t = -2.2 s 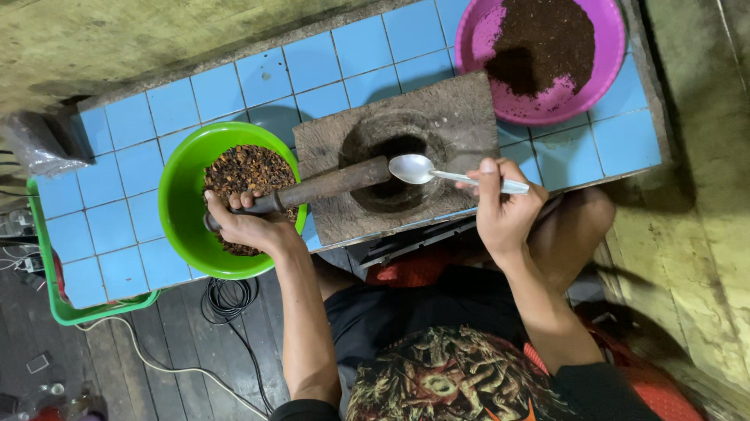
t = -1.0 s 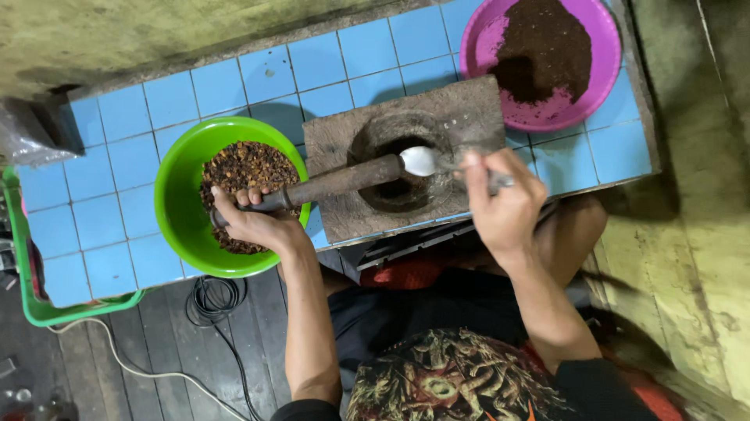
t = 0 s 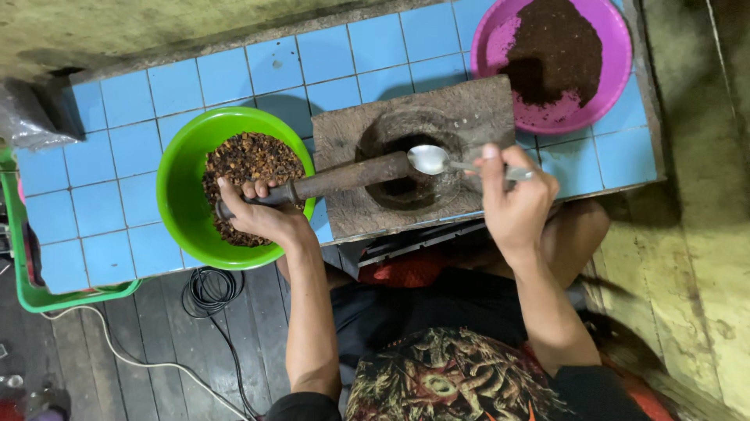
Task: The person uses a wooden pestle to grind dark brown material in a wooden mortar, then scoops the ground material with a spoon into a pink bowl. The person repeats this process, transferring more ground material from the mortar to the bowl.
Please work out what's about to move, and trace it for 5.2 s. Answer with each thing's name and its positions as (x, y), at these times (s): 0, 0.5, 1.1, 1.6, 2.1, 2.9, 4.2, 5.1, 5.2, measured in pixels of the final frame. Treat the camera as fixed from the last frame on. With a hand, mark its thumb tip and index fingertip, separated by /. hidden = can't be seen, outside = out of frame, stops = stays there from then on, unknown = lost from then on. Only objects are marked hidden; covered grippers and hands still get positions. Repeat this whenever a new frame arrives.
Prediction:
wooden pestle: (314, 186) (314, 190) (310, 192) (310, 192) (311, 193) (303, 195) (195, 227) outside outside
metal spoon: (464, 166) (462, 161) (464, 162) (469, 157) (460, 174) (442, 176) hidden (427, 135) (427, 135)
left hand: (219, 179)/(236, 193) (219, 182)/(237, 195) (220, 184)/(239, 198) (222, 184)/(239, 194) (219, 184)/(238, 199) (219, 186)/(240, 202) (230, 208)/(189, 186) (280, 108)/(268, 71) (292, 84)/(279, 49)
right hand: (486, 146)/(476, 169) (480, 141)/(473, 164) (485, 140)/(477, 163) (499, 132)/(483, 154) (478, 163)/(471, 182) (452, 164)/(458, 184) (372, 187)/(366, 160) (431, 77)/(421, 37) (433, 51)/(425, 11)

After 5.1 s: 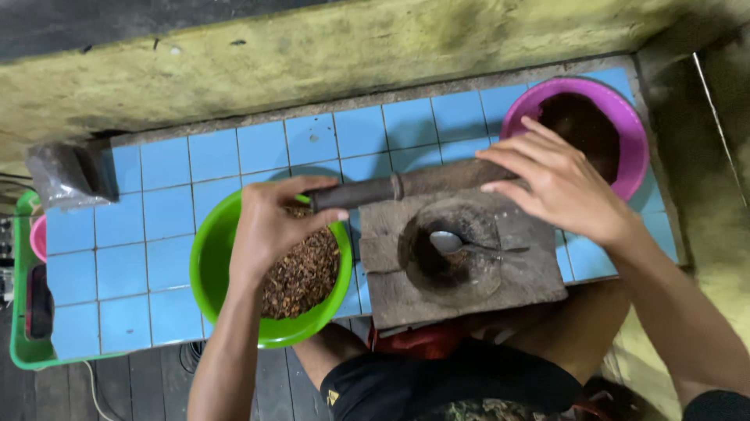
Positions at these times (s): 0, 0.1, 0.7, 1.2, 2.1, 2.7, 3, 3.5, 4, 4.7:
wooden pestle: (408, 185) (412, 156) (418, 140) (415, 145) (377, 157) stops
wooden block mortar: (461, 251) (461, 251) (461, 251) (461, 251) (463, 250) (462, 237) (457, 233) (479, 244) stops
left hand: (346, 216)/(336, 181) (354, 189)/(344, 156) (371, 161)/(370, 144) (369, 165)/(368, 150) (411, 209)/(403, 199) (392, 222)/(390, 217) (387, 254)/(381, 247) (438, 311)/(416, 293) (447, 232)/(411, 191) (433, 215)/(436, 172)
right hand: (487, 190)/(479, 155) (488, 165)/(481, 130) (471, 147)/(468, 131) (466, 150)/(465, 133) (573, 267)/(594, 239) (544, 227)/(559, 209) (526, 191)/(533, 164) (512, 165)/(498, 135) (536, 203)/(558, 159) (490, 224)/(510, 174)

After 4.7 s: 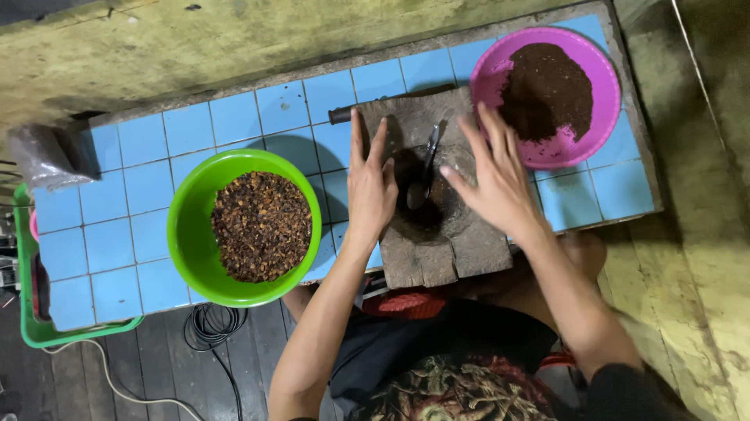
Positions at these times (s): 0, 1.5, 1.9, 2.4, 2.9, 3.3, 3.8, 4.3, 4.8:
metal spoon: (427, 167) (435, 204) (430, 203) (439, 207) (439, 220) (431, 206) (428, 203) (435, 188) (433, 192)
left hand: (390, 163)/(387, 118) (386, 154)/(361, 115) (386, 155)/(364, 117) stops
right hand: (443, 167)/(459, 116) (462, 210)/(455, 202) (455, 215)/(446, 209) (464, 218)/(461, 211) (466, 234)/(463, 226) (459, 212)/(456, 211) (452, 213)/(451, 209) (459, 201)/(456, 198) (458, 208)/(447, 204)

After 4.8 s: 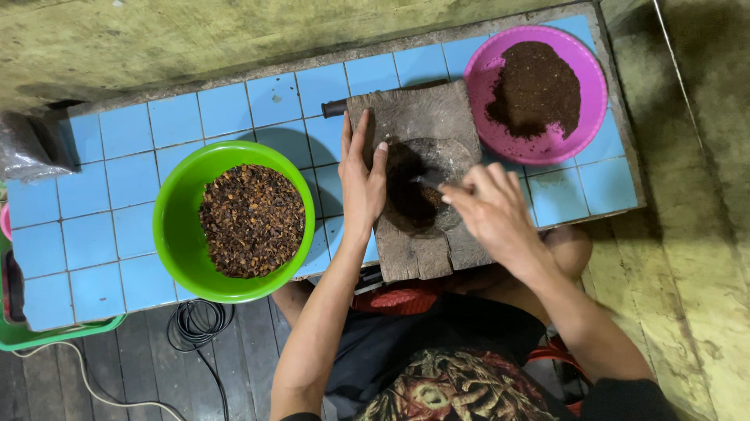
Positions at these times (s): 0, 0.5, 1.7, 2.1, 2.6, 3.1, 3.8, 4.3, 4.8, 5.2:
metal spoon: (430, 184) (423, 189) (428, 183) (430, 188) (428, 181) (423, 200) (421, 191) (423, 180) (430, 197) (437, 179)
right hand: (454, 200)/(442, 197) (443, 205)/(433, 201) (450, 199)/(441, 195) (451, 201)/(441, 199) (452, 201)/(444, 193) (447, 217)/(434, 215) (446, 208)/(428, 200) (450, 198)/(437, 193) (454, 216)/(447, 217) (455, 194)/(452, 194)

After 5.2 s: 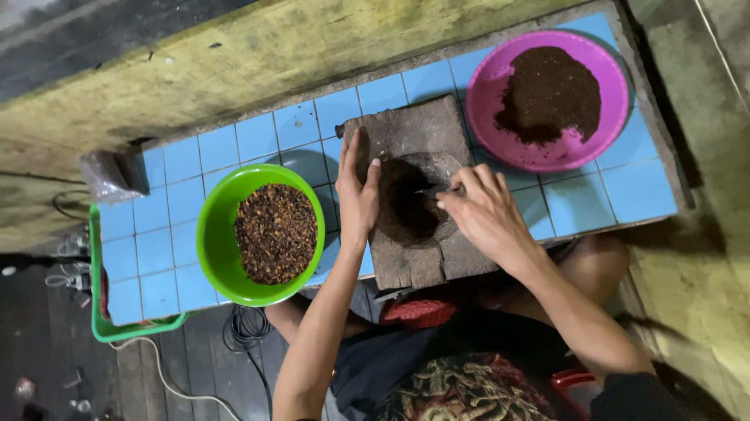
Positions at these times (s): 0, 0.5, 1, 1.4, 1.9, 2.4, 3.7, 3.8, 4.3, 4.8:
metal spoon: (431, 193) (426, 210) (436, 182) (416, 190) (426, 194) (425, 207) (415, 204) (418, 202) (414, 197) (407, 199)
left hand: (377, 164)/(358, 128) (378, 163)/(357, 129) (374, 164)/(349, 129) (375, 166)/(343, 131) stops
right hand: (448, 207)/(447, 206) (443, 221)/(446, 223) (454, 201)/(456, 194) (435, 208)/(432, 202) (441, 209)/(440, 203) (445, 216)/(448, 213) (423, 215)/(430, 213) (427, 210)/(432, 209) (425, 211)/(417, 202) (419, 208)/(413, 199)

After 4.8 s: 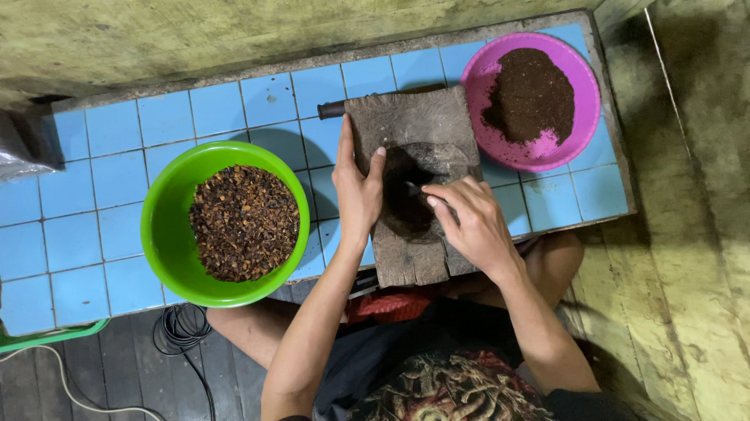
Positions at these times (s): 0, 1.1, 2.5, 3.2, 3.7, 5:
metal spoon: (416, 189) (417, 193) (414, 204) (432, 178) (429, 216) (429, 201)
right hand: (431, 200)/(422, 190) (430, 203)/(419, 198) (428, 220)/(421, 210) (448, 197)/(442, 187) (456, 233)/(444, 225) (447, 214)/(441, 213)

